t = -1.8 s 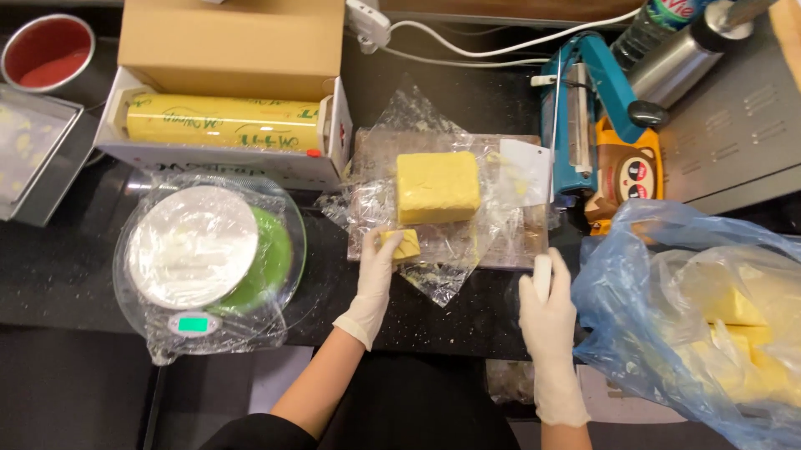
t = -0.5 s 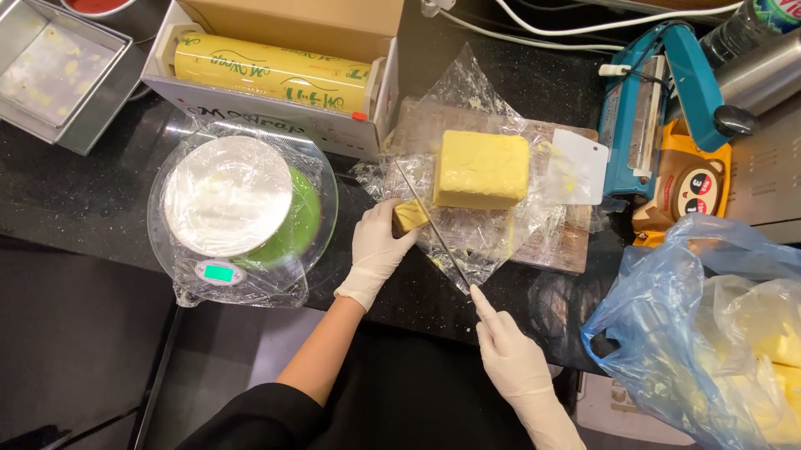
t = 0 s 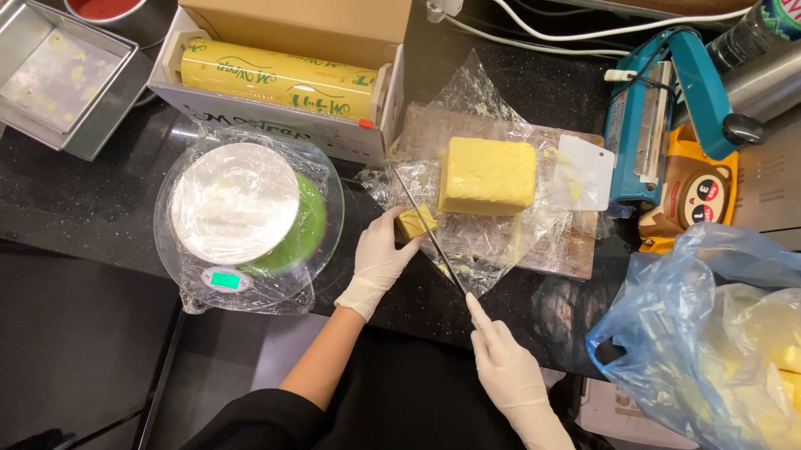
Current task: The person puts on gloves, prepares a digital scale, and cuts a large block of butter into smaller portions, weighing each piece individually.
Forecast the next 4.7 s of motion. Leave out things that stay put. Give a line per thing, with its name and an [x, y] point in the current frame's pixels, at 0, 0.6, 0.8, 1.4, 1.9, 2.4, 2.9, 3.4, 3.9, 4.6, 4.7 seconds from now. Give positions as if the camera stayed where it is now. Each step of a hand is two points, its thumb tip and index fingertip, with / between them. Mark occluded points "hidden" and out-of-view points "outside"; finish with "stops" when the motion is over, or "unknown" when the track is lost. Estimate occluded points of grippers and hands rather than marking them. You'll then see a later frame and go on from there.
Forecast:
large knife with white handle: [444, 256] [444, 258] [445, 258] [443, 255] [444, 258] [443, 262] [448, 264] [449, 266] [461, 263] [447, 257] [446, 256]
chunk of butter: [414, 222] [417, 224] [417, 224] [417, 224] [417, 224] [416, 225] [416, 227] [415, 222] [401, 215] [389, 231] [379, 231]
left hand: [420, 239]/[404, 210] [412, 251]/[405, 187] [415, 253]/[418, 191] [415, 255]/[421, 194] [418, 260]/[421, 197] [426, 249]/[425, 189] [425, 252]/[403, 192] [424, 241]/[408, 195] [420, 229]/[399, 193] [402, 242]/[379, 221] [384, 240]/[360, 224]
right hand: [477, 337]/[472, 295] [473, 337]/[471, 296] [473, 337]/[471, 295] [470, 334]/[469, 294] [470, 329]/[465, 292] [469, 328]/[463, 288] [473, 329]/[465, 289] [479, 325]/[469, 284] [494, 334]/[487, 290] [476, 319]/[468, 277] [476, 319]/[468, 278]

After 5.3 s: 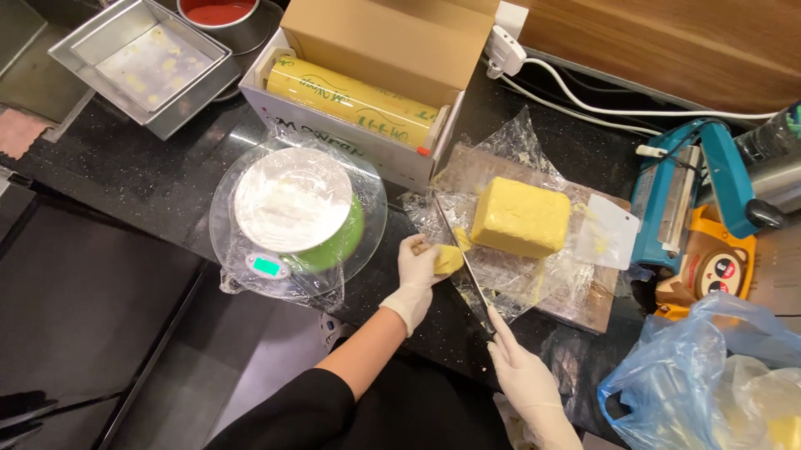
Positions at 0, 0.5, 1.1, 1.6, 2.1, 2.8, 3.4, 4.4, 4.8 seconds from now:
large knife with white handle: [477, 286] [473, 283] [474, 285] [475, 286] [476, 281] [474, 285] [478, 310] [497, 321] [521, 354]
chunk of butter: [447, 260] [435, 259] [278, 188] [293, 184] [284, 196] stops
small butter offcut: [463, 238] [463, 238] [463, 238] [463, 238] [463, 238] [463, 238] [452, 257] [463, 249] [450, 233]
left hand: [436, 249]/[425, 237] [424, 260]/[408, 234] [272, 189]/[260, 165] [286, 189]/[280, 165] [245, 172]/[252, 160] [264, 185]/[268, 158] [466, 278]/[462, 236] [469, 260]/[467, 228] [459, 248]/[462, 213]
right hand: [493, 346]/[492, 308] [494, 346]/[493, 307] [493, 345]/[495, 307] [494, 347]/[497, 308] [495, 343]/[502, 307] [492, 348]/[497, 308] [493, 368]/[492, 331] [512, 384]/[507, 350] [541, 436]/[536, 392]

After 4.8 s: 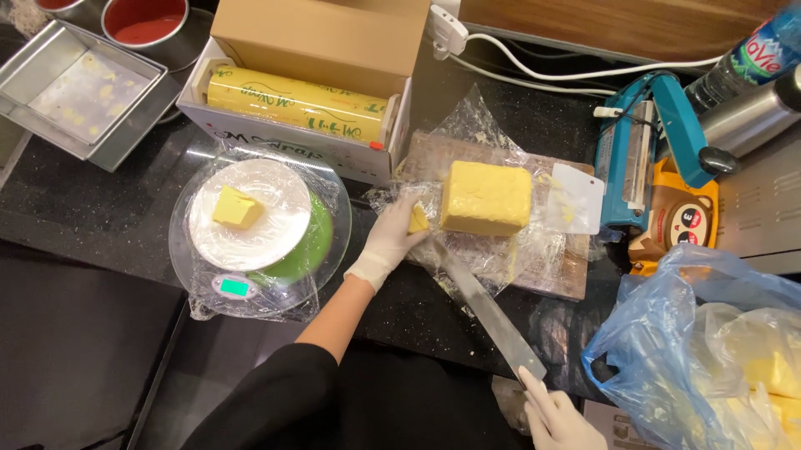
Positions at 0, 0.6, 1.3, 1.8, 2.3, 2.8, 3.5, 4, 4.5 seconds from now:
large knife with white handle: [501, 329] [443, 275] [445, 276] [447, 272] [446, 271] [458, 295] [491, 308] [501, 311] [501, 311]
thin butter slice: hidden hidden hidden hidden hidden [432, 232] [433, 237] [442, 245] [439, 236]
left hand: [427, 234]/[425, 198] [415, 239]/[405, 199] [413, 239]/[407, 203] [413, 237]/[411, 208] [417, 236]/[412, 207] [423, 238]/[410, 214] [434, 244]/[433, 208] [442, 243]/[433, 231] [442, 247]/[423, 226]
right hand: [529, 406]/[519, 364] [465, 345]/[461, 306] [469, 344]/[464, 305] [468, 337]/[464, 296] [470, 332]/[464, 294] [487, 368]/[483, 323] [514, 368]/[502, 335] [533, 370]/[513, 339] [538, 368]/[515, 339]

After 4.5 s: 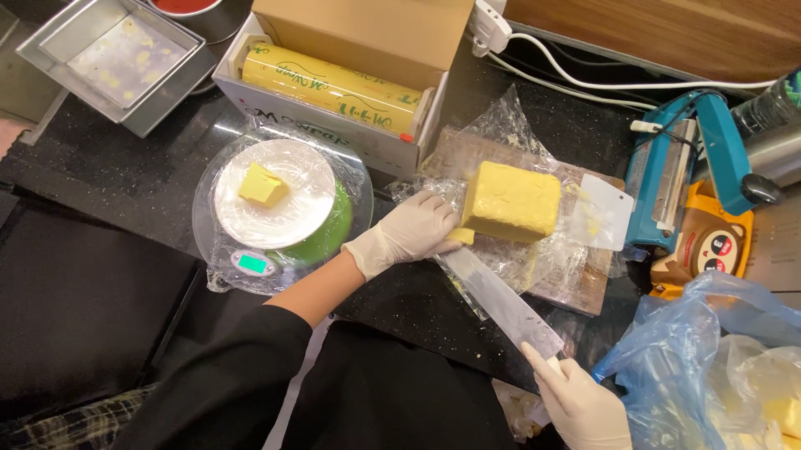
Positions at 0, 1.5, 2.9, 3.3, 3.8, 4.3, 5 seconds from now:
large knife with white handle: [516, 316] [541, 286] [492, 278] [475, 282] [476, 278] [475, 281] [486, 298]
thin butter slice: [461, 235] [261, 177] stops
left hand: [463, 246]/[446, 223] [245, 179]/[252, 160] [442, 233]/[445, 211] [441, 240]/[426, 212] [435, 232]/[428, 211] [436, 232]/[428, 210] [442, 232]/[430, 215]
right hand: [548, 378]/[527, 346] [563, 354]/[552, 331] [503, 341]/[509, 308] [498, 341]/[492, 311] [500, 339]/[495, 311] [496, 332]/[500, 328] [506, 347]/[510, 350]

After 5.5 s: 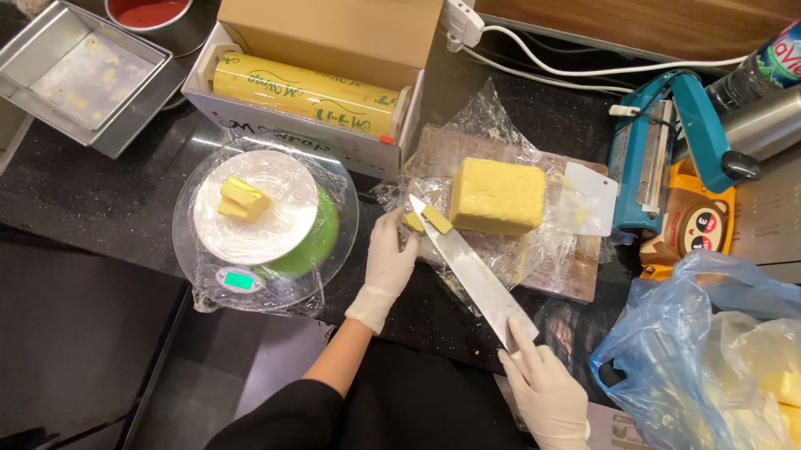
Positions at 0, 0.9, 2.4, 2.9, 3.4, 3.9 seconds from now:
large knife with white handle: [488, 294] [492, 306] [525, 290] [585, 243] [570, 244] [541, 241]
thin butter sliver: [437, 220] [435, 224] [370, 147] [230, 212] stops
left hand: [416, 233]/[405, 208] [438, 233]/[439, 230] [360, 158]/[365, 167] [213, 213]/[192, 231] [215, 203]/[209, 196] [150, 219]/[158, 204]
right hand: [506, 355]/[515, 322] [512, 358]/[514, 334] [538, 350]/[549, 322] [555, 306]/[583, 289] [542, 308]/[571, 289] [520, 289]/[541, 266]

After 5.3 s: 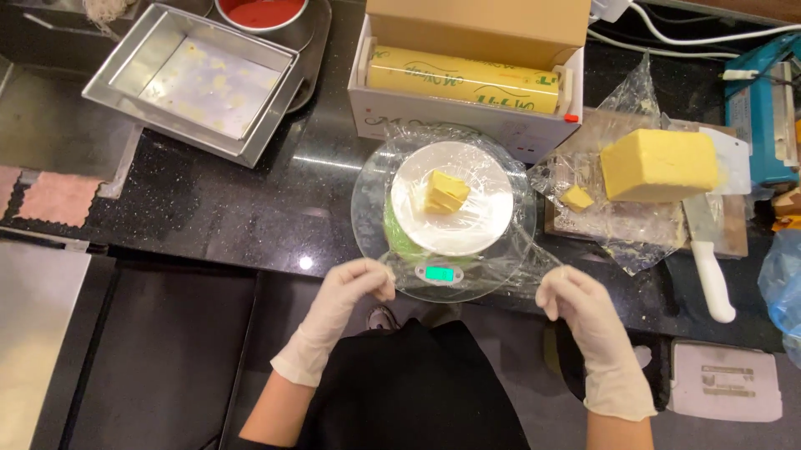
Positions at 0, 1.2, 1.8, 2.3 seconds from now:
sheet of clear plastic wrap: [453, 212] [453, 174] [455, 173] [449, 192]
left hand: [386, 273]/[392, 287] [398, 127]/[380, 144] [401, 130]/[393, 102] [377, 176]/[385, 172]
right hand: [549, 275]/[543, 298] [532, 143]/[533, 156] [525, 152]/[534, 118] [519, 211]/[512, 200]

